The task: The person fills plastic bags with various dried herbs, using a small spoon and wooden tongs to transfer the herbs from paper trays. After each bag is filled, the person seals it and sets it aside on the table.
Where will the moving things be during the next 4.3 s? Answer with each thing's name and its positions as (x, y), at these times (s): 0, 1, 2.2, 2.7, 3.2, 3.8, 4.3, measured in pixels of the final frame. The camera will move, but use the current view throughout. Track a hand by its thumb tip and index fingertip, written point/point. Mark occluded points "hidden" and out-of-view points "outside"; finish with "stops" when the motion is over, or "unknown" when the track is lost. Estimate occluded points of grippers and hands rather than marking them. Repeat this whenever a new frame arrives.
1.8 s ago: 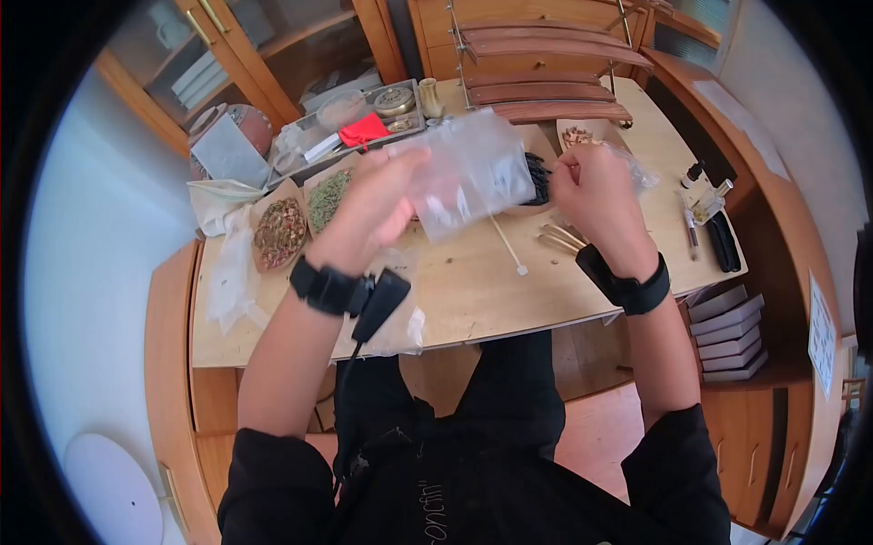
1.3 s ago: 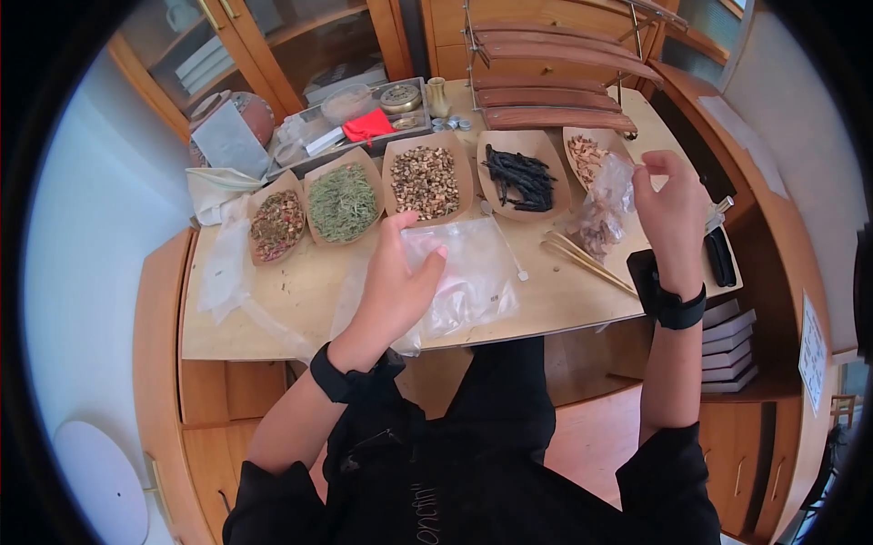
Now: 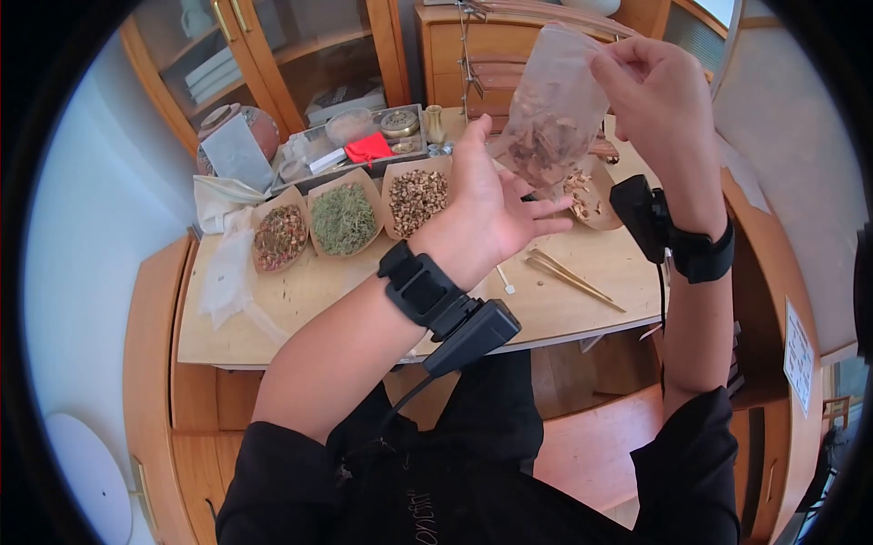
clear plastic zip bag: (552, 112) (565, 153) (586, 174) (589, 157) (609, 153) (593, 129) (482, 161)
left hand: (495, 119)/(532, 162) (543, 129)/(543, 143) (597, 152)/(577, 150) (607, 129)/(595, 131) (624, 120)/(617, 122) (566, 89)/(564, 97) (423, 162)/(429, 167)
right hand: (593, 53)/(598, 68) (593, 230)/(592, 226) (606, 219)/(610, 219) (609, 217)/(611, 218) (615, 214)/(618, 219) (615, 205)/(610, 205) (544, 164)/(540, 175)

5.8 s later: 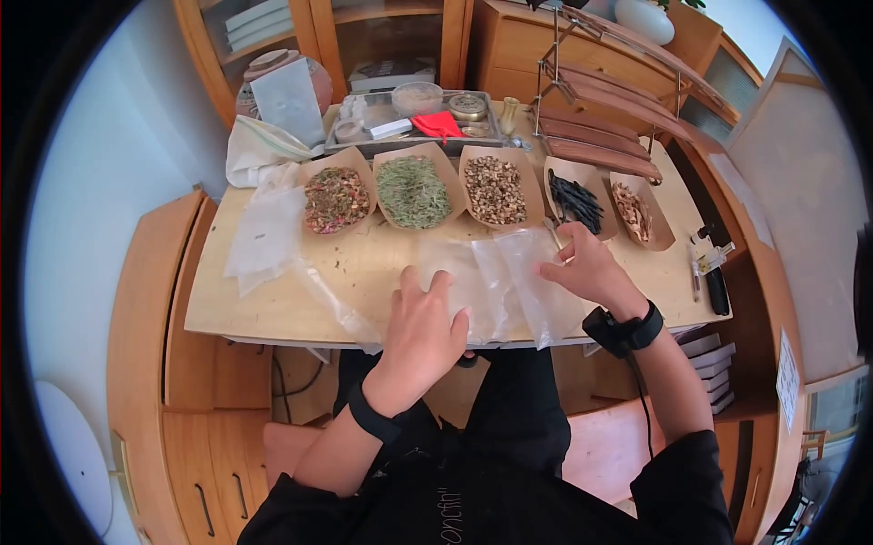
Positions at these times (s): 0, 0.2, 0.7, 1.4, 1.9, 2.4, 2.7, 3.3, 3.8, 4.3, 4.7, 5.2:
clear plastic zip bag: (471, 283) (466, 285) (473, 287) (470, 285) (468, 290) (482, 285) (470, 265) (583, 139) (574, 131) (578, 133) stops
clear plastic zip bag: (525, 279) (522, 281) (506, 283) (512, 278) (514, 275) (499, 291) (476, 272) (586, 138) (573, 131) (580, 134) stops
frosted plastic bag with torn strip: (266, 234) (266, 234) (266, 234) (266, 234) (266, 234) (266, 234) (266, 234) (280, 223) (281, 248) (255, 250) (379, 190) (509, 181)
frosted plastic bag: (263, 248) (263, 248) (263, 248) (263, 248) (263, 248) (263, 248) (263, 248) (280, 229) (278, 254) (258, 254) (383, 189) (517, 179)
left hand: (461, 316)/(445, 282) (470, 307)/(447, 278) (492, 298)/(435, 254) (482, 289)/(452, 270) (469, 296)/(460, 284) (472, 271)/(478, 269) (453, 258)/(451, 245) (269, 200)/(256, 194) (268, 248)/(242, 257) (232, 255)/(232, 256) (332, 182)/(316, 169) (476, 171)/(444, 153)
right hand: (540, 270)/(566, 233) (535, 271)/(562, 236) (512, 279)/(543, 237) (517, 267)/(555, 236) (527, 265)/(544, 240) (497, 267)/(520, 242) (506, 253)/(533, 225) (605, 152)/(600, 151) (592, 138)/(599, 140) (605, 140)/(607, 140) (609, 134)/(618, 138) (542, 202)/(522, 188)

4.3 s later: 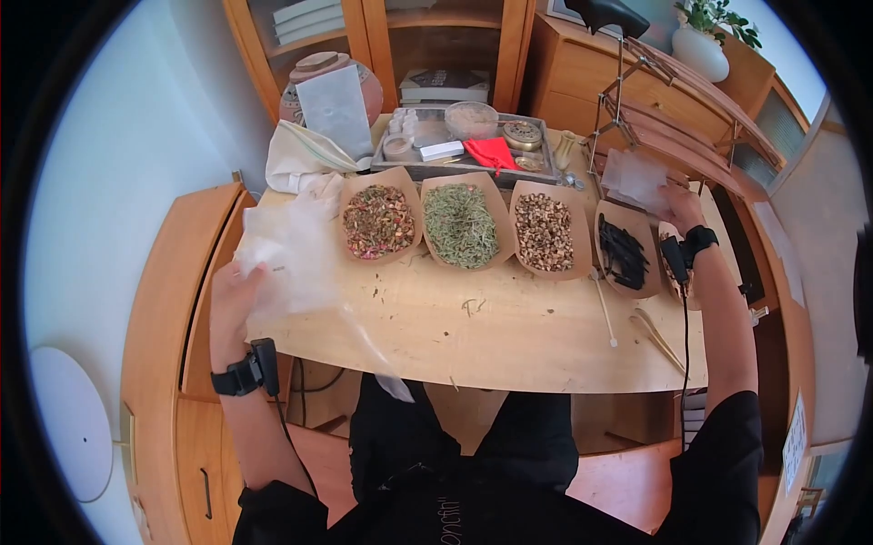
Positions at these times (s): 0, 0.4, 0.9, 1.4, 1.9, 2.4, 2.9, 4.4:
frosted plastic bag with torn strip: (291, 259) (425, 225) (571, 238) (691, 198) (682, 136) (683, 138) (684, 139) (680, 130)
frosted plastic bag: (293, 266) (432, 230) (577, 242) (693, 203) (678, 140) (678, 141) (674, 132) (674, 132)
left hand: (266, 268)/(266, 267) (380, 223)/(363, 202) (536, 234)/(502, 202) (530, 258)/(512, 233) (523, 280)/(502, 247) (524, 295)/(515, 265) (530, 328)/(521, 293) (423, 291)/(420, 270)
right hand: (658, 185)/(659, 184) (663, 182)/(670, 185) (598, 277)/(580, 255) (706, 228)/(699, 227) (692, 148)/(688, 149) (717, 167)/(715, 176) (687, 174)/(710, 181) (699, 166)/(707, 144)

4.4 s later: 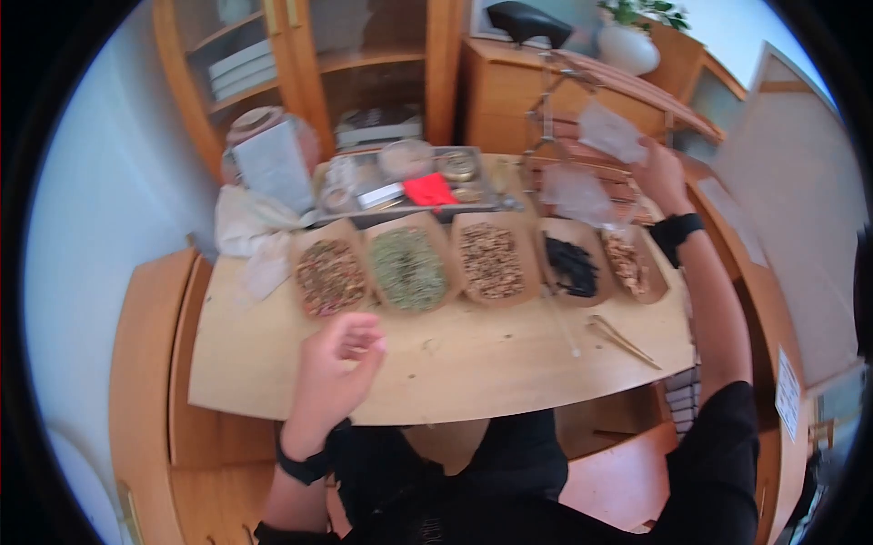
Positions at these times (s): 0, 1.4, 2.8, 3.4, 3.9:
frosted plastic bag with torn strip: (611, 134) (451, 274) (296, 322) (294, 336) (289, 340)
small white long-handled spoon: (562, 323) hidden (559, 321) (535, 338) (532, 333)
left hand: (381, 343)/(374, 323) (349, 304)/(407, 300) (272, 340)/(289, 321) (276, 354)/(285, 333) (271, 359)/(281, 338)
right hand: (635, 164)/(640, 141) (535, 296)/(524, 269) (581, 331)/(585, 332) (572, 352)/(579, 349) (565, 343)/(570, 338)

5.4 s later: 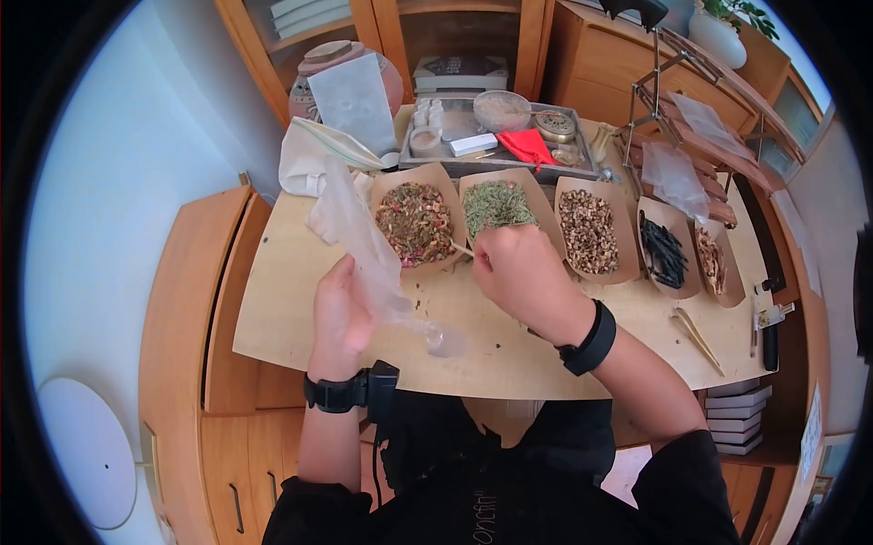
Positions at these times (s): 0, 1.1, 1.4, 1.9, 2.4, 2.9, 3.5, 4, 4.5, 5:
frosted plastic bag with torn strip: (363, 243) (346, 239) (352, 247) (370, 256) (339, 279) (352, 258) (353, 242) (369, 239) (373, 240) (263, 244)
small white long-handled spoon: (461, 249) (456, 247) (450, 248) (451, 246) (440, 247) stops
left hand: (352, 252)/(371, 239) (334, 250)/(355, 240) (332, 254)/(355, 245) (334, 264)/(350, 265) (303, 270)/(374, 261) (318, 278)/(358, 272) (406, 312)/(296, 244) (374, 285)/(347, 261) (357, 287)/(345, 293) (265, 290)/(257, 299)
right hand: (486, 257)/(490, 261) (480, 260)/(484, 263) (472, 256)/(470, 262) (471, 249)/(469, 254) (461, 249)/(470, 216) (445, 222)/(455, 225) (408, 258)/(404, 273) (398, 272)/(396, 288) (403, 280)/(402, 295) (459, 264)/(467, 262)

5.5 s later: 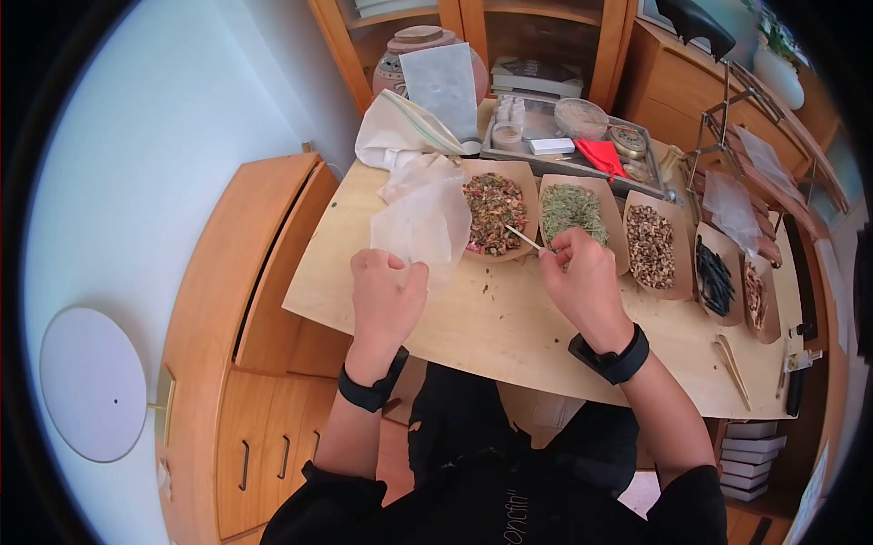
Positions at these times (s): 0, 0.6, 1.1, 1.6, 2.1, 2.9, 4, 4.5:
frosted plastic bag with torn strip: (423, 225) (429, 230) (430, 227) (432, 228) (444, 223) (439, 226) (436, 222) (434, 221)
small white long-handled spoon: (524, 238) (514, 240) (518, 244) (529, 240) (505, 241) (525, 235) (527, 223) (547, 234)
left hand: (415, 267)/(395, 268) (419, 266)/(403, 270) (421, 266)/(406, 267) (427, 267)/(409, 265) (440, 265)/(420, 260) (428, 264)/(412, 262) (431, 258)/(411, 257) (427, 257)/(409, 255)
right hand: (547, 253)/(557, 251) (530, 248)/(525, 254) (537, 252)/(531, 257) (554, 255)/(546, 258) (545, 272)/(541, 265) (545, 248)/(544, 252) (557, 246)/(550, 247) (569, 249)/(567, 248)

